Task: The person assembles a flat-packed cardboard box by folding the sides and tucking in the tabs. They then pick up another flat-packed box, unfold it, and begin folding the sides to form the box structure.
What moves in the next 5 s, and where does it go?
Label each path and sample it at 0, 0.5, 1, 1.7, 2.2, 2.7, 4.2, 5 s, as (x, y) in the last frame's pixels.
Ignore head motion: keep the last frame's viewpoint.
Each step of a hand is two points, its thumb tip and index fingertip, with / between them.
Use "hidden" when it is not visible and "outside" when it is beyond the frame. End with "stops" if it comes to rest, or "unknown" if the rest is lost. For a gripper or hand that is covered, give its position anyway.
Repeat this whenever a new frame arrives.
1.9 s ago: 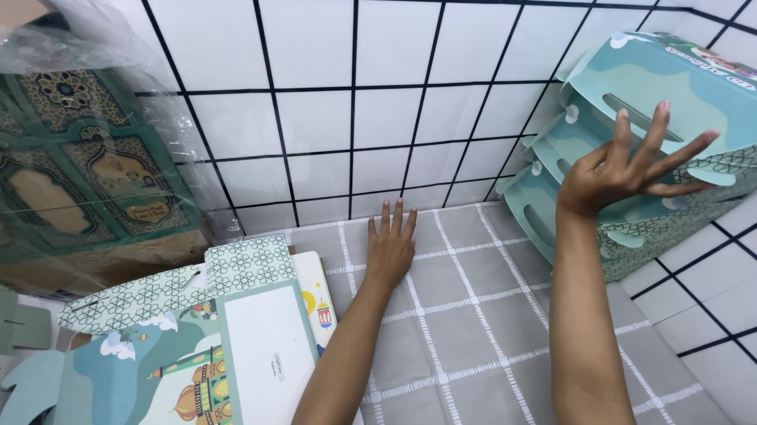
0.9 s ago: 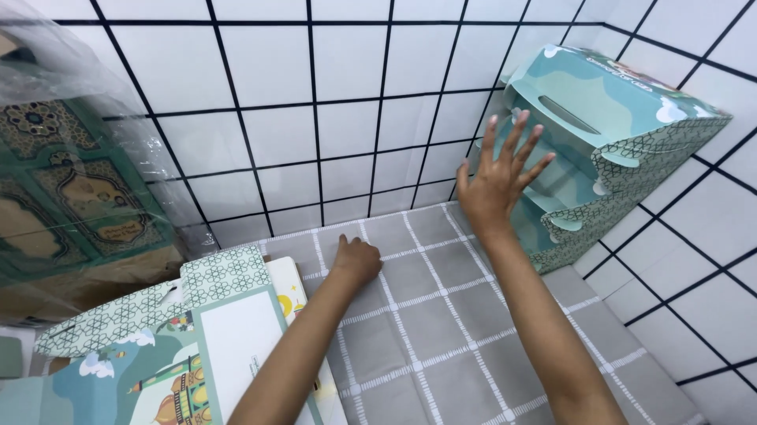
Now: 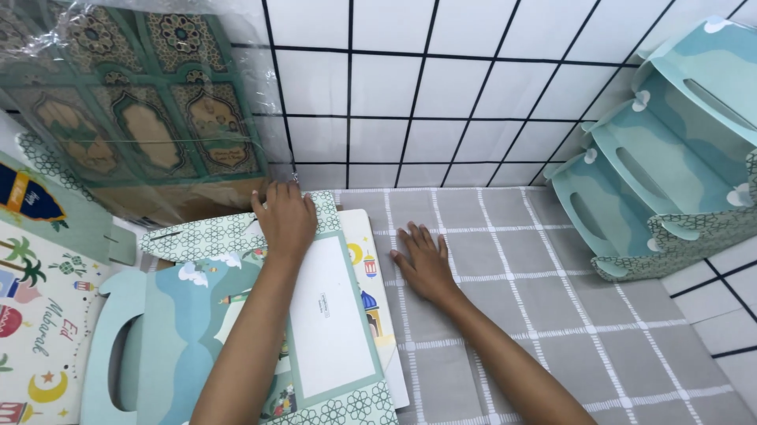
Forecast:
teal mosque-print box blank with white inside: (260, 331) (268, 326) (297, 325) (359, 294) (393, 276) (420, 289) (378, 305) (373, 300)
flat cream and mint Eid box: (369, 295) (369, 295) (402, 332) (214, 298) (239, 313) (236, 322) (224, 324) (224, 324)
flat brown cardboard box: hidden hidden (175, 242) (153, 333) (140, 336) stops
left hand: (306, 194)/(295, 186) (322, 182)/(322, 185) (348, 179)/(349, 181) (296, 211)/(292, 207) (260, 202)/(268, 200) (292, 213)/(295, 218) (290, 225)/(299, 229) (300, 233)/(298, 231)
right hand: (391, 251)/(398, 233) (342, 253)/(354, 232) (365, 236)/(380, 226) (401, 232)/(420, 205) (453, 214)/(476, 178) (474, 229)/(496, 196) (312, 251)/(315, 228) (300, 223)/(322, 210)

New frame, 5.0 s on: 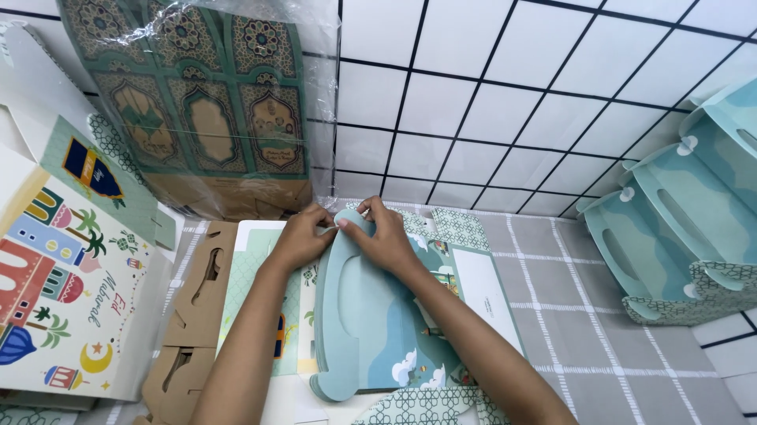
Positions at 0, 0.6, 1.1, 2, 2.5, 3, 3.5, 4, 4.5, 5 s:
teal mosque-print box blank with white inside: (414, 309) (520, 291) (558, 323) (567, 311) (566, 315) stops
flat teal Eid Mubarak box with family picture: hidden (418, 308) (422, 308) (422, 305) (422, 303) (420, 302) (416, 302) (413, 304) (399, 311) (398, 308)
left hand: (334, 234)/(332, 232) (337, 235)/(331, 233) (336, 234)/(330, 232) (338, 230)/(328, 231) (336, 229)/(331, 230) (347, 228)/(339, 227) (383, 224)/(357, 222) (431, 242)/(427, 230) (507, 301)/(498, 292) (514, 295)/(494, 298)
right hand: (341, 224)/(360, 214) (443, 200)/(459, 153) (537, 260)/(505, 251) (545, 323)/(557, 296) (506, 279)/(496, 259) (499, 280)/(490, 261) (497, 284)/(491, 261) (491, 278)/(485, 261) (538, 277)/(526, 263) (531, 273)/(523, 264)

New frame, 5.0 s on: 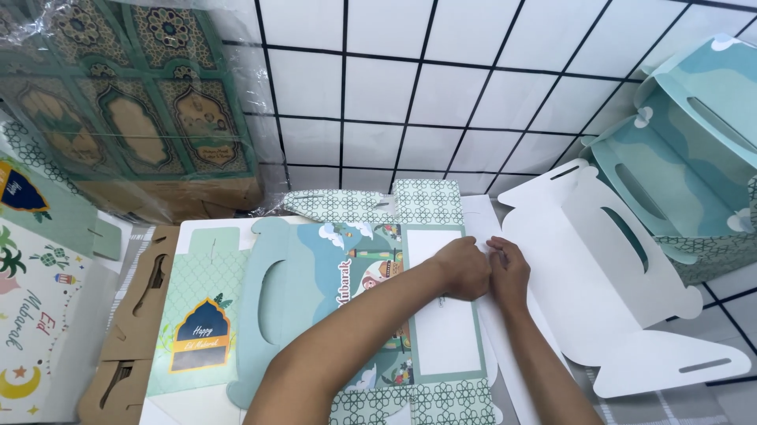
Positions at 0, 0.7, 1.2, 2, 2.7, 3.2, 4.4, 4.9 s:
teal mosque-print box blank with white inside: (536, 293) (530, 292) (512, 299) (508, 299) (505, 294) stops
flat teal Eid Mubarak box with family picture: (367, 301) (360, 303) (253, 328) (216, 326) (202, 329) (199, 331) (153, 351) (152, 350)
flat cream and mint Eid box: (213, 313) (213, 313) (178, 217) (338, 219) (337, 231) (333, 240) (301, 248) (302, 246)
flat brown cardboard box: (132, 328) (132, 328) (237, 353) (402, 392) (369, 361) (366, 341) (325, 343) (319, 359)
left hand: (479, 277)/(460, 281) (474, 289)/(494, 265) (386, 258)/(364, 270) (353, 278)/(331, 278) (368, 265)/(353, 256) (384, 305)/(374, 292) (357, 310)/(345, 303) (379, 232)/(364, 256)
right hand: (495, 252)/(488, 245) (520, 232)/(474, 237) (450, 257)/(454, 243) (392, 354)/(371, 346) (385, 363)/(376, 325) (417, 325)/(417, 323) (400, 338)/(397, 317) (399, 335)/(398, 319)

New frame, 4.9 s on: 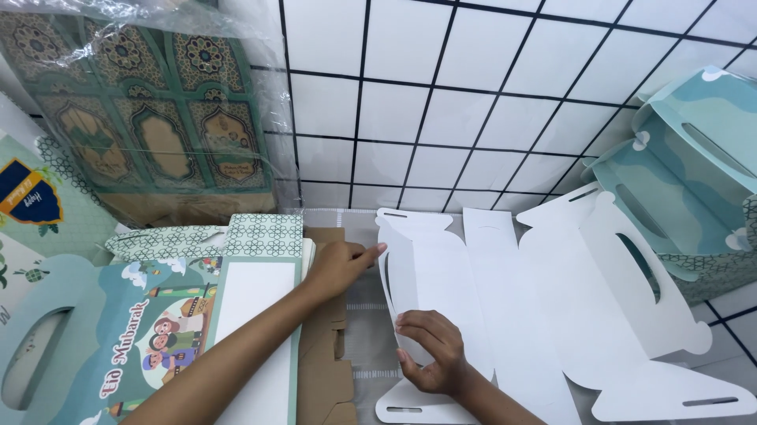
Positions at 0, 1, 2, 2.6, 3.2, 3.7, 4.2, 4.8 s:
teal mosque-print box blank with white inside: (509, 313) (423, 312) (427, 317) (425, 314) (419, 326) (426, 318) stops
left hand: (383, 247)/(367, 270) (378, 282)/(373, 242) (373, 284)/(363, 249) (358, 274)/(349, 242) (466, 318)/(457, 281) (510, 315)/(494, 276) unknown
right hand: (398, 350)/(397, 334) (402, 311)/(407, 278) (492, 273)/(505, 257) (541, 278)/(562, 274) (543, 282)/(561, 272) (557, 290)/(569, 268) (595, 280)/(569, 269) (528, 288)/(543, 252)

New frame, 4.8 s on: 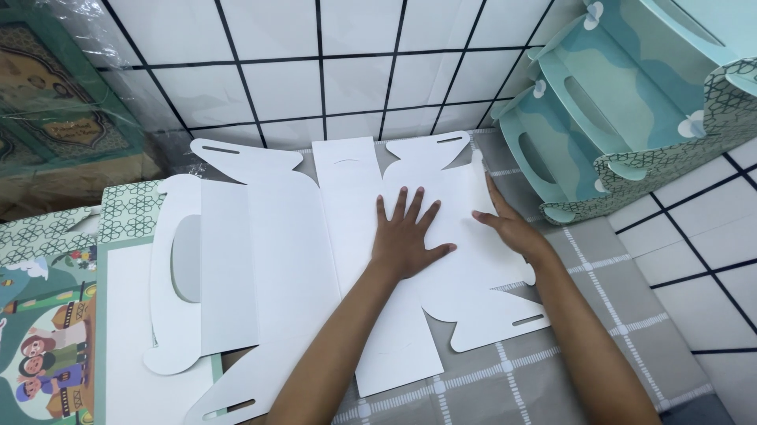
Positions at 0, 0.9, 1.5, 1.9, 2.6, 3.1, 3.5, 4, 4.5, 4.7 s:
left hand: (453, 245)/(438, 206) (435, 228)/(431, 204) stops
right hand: (474, 215)/(490, 174) (433, 199)/(454, 178) (439, 191)/(455, 173) (450, 228)/(464, 201) (455, 256)/(476, 223) (455, 250)/(475, 218) (439, 208)/(460, 183) (443, 192)/(461, 168) (496, 180)/(489, 175) (491, 175)/(479, 176)

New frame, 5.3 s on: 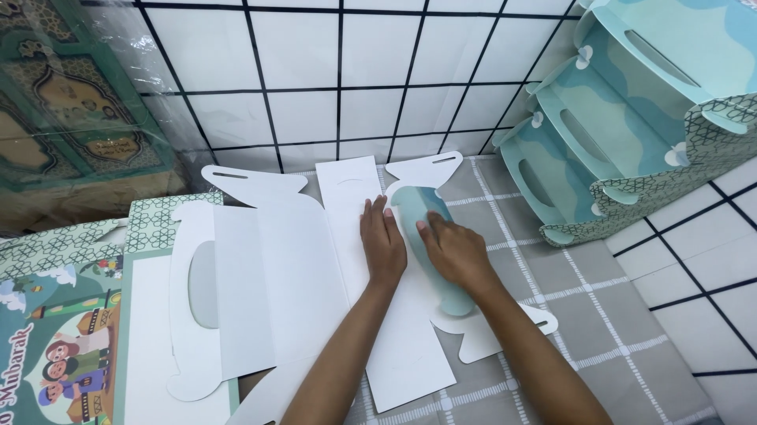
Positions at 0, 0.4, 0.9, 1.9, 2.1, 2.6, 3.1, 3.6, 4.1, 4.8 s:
left hand: (388, 209)/(388, 197) (398, 227)/(392, 205) (405, 234)/(387, 209) (395, 229)/(388, 209) (400, 229)/(374, 209) (391, 234)/(380, 213) (391, 235)/(379, 215) (391, 237)/(379, 215) (406, 254)/(382, 214) (394, 223)/(382, 215)
right hand: (424, 228)/(430, 217) (408, 234)/(416, 212) (406, 233)/(415, 210) (433, 272)/(442, 243) (443, 297)/(456, 258) (420, 261)/(440, 233) (405, 229)/(426, 201) (409, 274)/(433, 219) (505, 236)/(496, 206) (520, 229)/(485, 224)

